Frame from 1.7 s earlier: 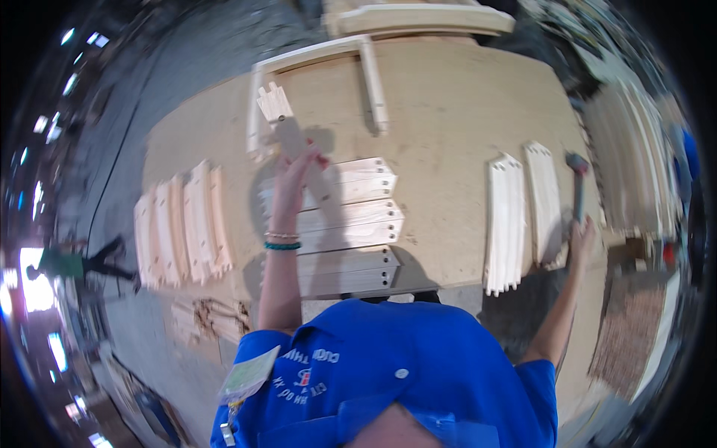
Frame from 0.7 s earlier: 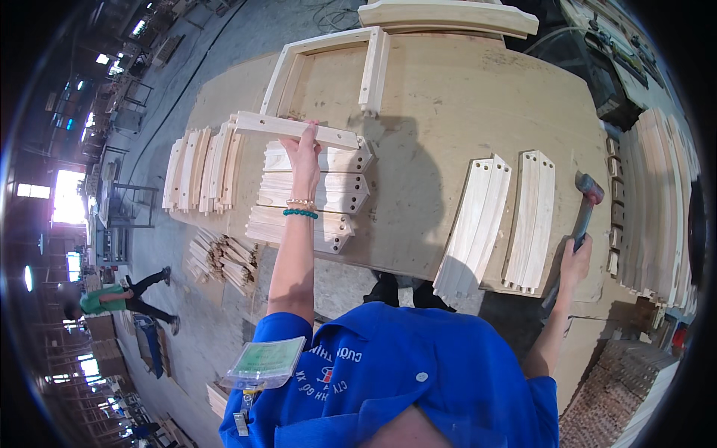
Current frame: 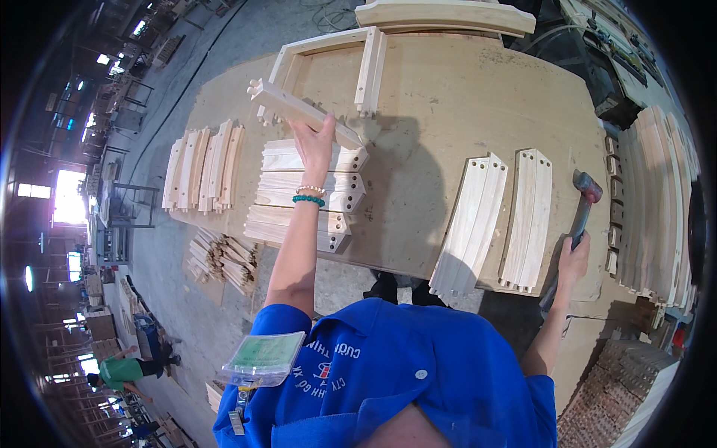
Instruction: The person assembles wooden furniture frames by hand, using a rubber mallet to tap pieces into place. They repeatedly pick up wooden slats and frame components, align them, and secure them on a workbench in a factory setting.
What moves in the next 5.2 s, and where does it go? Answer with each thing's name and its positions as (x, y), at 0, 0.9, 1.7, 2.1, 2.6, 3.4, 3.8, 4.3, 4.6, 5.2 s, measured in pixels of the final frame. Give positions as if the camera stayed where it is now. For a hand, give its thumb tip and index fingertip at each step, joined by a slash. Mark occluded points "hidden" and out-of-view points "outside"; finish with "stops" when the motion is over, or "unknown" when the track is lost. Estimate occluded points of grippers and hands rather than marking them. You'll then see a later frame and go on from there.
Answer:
rubber mallet with red head: (579, 222) (577, 222) outside (249, 76) (320, 81) (405, 185) (410, 183) (388, 150) stops
curved wooden slat with tenons: (305, 112) (302, 117) (327, 100) (345, 95) (346, 100) (345, 93) (350, 101) (359, 99) (322, 153) (294, 95)
pointed wooden side slat: (286, 147) (286, 147) (286, 147) (286, 147) (286, 147) (286, 147) (286, 147) (284, 148) (227, 137) (205, 96)
left hand: (333, 112)/(294, 104) (329, 119)/(302, 110) (352, 120)/(327, 110) (369, 117)/(335, 99) (363, 130)/(346, 103) (357, 128)/(344, 103) (322, 138)/(320, 119) (295, 160)/(293, 147) (276, 143)/(276, 119) (215, 119)/(216, 105)
right hand: (571, 237)/(584, 229) (568, 237)/(581, 227) (430, 57)/outside (314, 78)/(274, 51) (363, 85)/(352, 58) (420, 201)/(430, 172) (423, 199)/(434, 174) (335, 140)/(361, 107) (298, 145)/(277, 128) (443, 201)/(449, 184)

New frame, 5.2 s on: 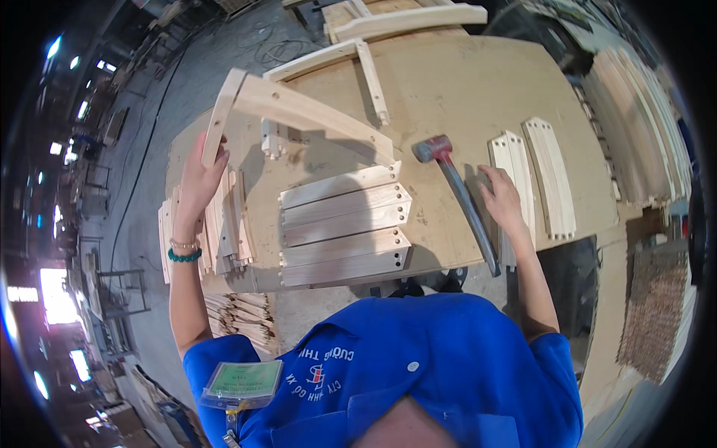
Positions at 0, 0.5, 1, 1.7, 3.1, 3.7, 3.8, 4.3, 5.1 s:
rubber mallet with red head: (459, 193) (456, 184) (452, 178) (428, 98) (463, 165) (468, 174) stops
curved wooden slat with tenons: (314, 112) (324, 145) (334, 143) (380, 138) (274, 22) (275, 19) outside (501, 28) (482, 40)
pointed wooden side slat: (222, 118) (252, 140) (267, 133) (283, 129) (165, 76) (209, 122) (267, 110) (453, 69) (447, 71)
pointed wooden side slat: (339, 184) (339, 184) (339, 184) (339, 184) (331, 118) (422, 85) (462, 91) (563, 101) (538, 79)
left hand: (227, 152)/(224, 136) (248, 165)/(243, 153) (250, 155)/(251, 133) (282, 129)/(293, 105) (186, 104)/(170, 78) (209, 114)/(228, 96) (232, 88)/(261, 72) (366, 76)/(382, 96) (279, 109)/(285, 117)
right hand: (482, 184)/(482, 167) (465, 193)/(468, 181) (452, 195)/(459, 174) (453, 88)/(449, 106) (468, 177)/(474, 164) (413, 112)/(400, 91) (466, 104)/(437, 84) (563, 105)/(548, 92) (358, 81)/(372, 79)

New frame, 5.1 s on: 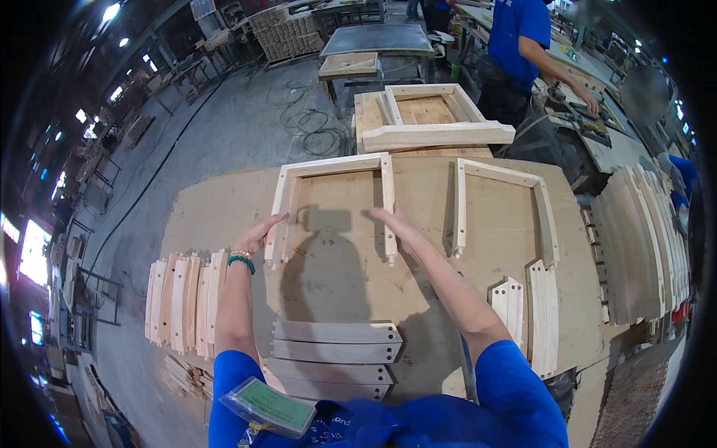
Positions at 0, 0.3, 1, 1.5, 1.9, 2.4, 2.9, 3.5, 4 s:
curved wooden slat with tenons: (501, 171) (501, 171) (501, 171) (454, 166) (312, 188) hidden hidden hidden hidden
U-shaped wooden frame: (333, 164) (336, 165) (507, 156) (464, 142) (308, 163) (286, 173) (334, 170) (342, 171) (342, 171)
U-shaped wooden frame: (333, 171) (338, 175) (504, 166) (459, 156) (311, 177) (289, 185) (341, 184) stops
bunch of pointed wooden slats: (510, 308) (510, 308) (510, 308) (510, 308) (510, 308) (510, 308) (510, 308) (521, 339) (525, 337)
left hand: (285, 213)/(289, 219) (286, 209)/(294, 214) (466, 182)/(463, 193) (403, 186)/(410, 202) (239, 228)/(258, 230) (214, 233)/(221, 226) (348, 222)/(330, 189) (505, 341)/(488, 304) (518, 338)/(496, 306)
right hand: (370, 209)/(383, 201) (387, 207)/(395, 194) (562, 209)/(547, 214) (547, 195)/(523, 200) (381, 199)/(369, 211) (417, 237)/(423, 212) (621, 272)/(631, 257) (509, 346)/(543, 303) (539, 342)/(564, 309)

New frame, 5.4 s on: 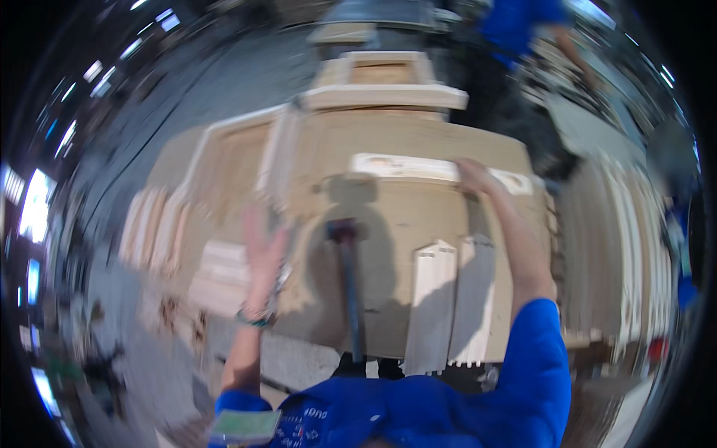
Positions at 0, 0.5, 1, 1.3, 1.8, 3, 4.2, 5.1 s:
rubber mallet with red head: (350, 280) (350, 280) (350, 280) (350, 280) (350, 280) (485, 304) (509, 319) (576, 178)
U-shaped wooden frame: (247, 118) (247, 118) (247, 118) (247, 118) (247, 118) (390, 23) (466, 70) (479, 80)
long wooden rail with oval slots: hidden hidden (640, 215) (572, 174) (434, 196) (442, 196) stops
left hand: (282, 230)/(254, 205) (258, 241)/(240, 219) (387, 277)/(380, 252) (349, 260)/(342, 237) (184, 191)/(168, 187) (332, 96)/(327, 89) (397, 122)/(390, 109) (407, 125)/(399, 106)
right hand: (454, 189)/(445, 157) (626, 217)/(632, 225) (637, 226)/(645, 218) (599, 215)/(599, 182) (466, 207)/(458, 180) (481, 309)/(474, 311) (500, 323)/(494, 315) (589, 104)/(579, 126)

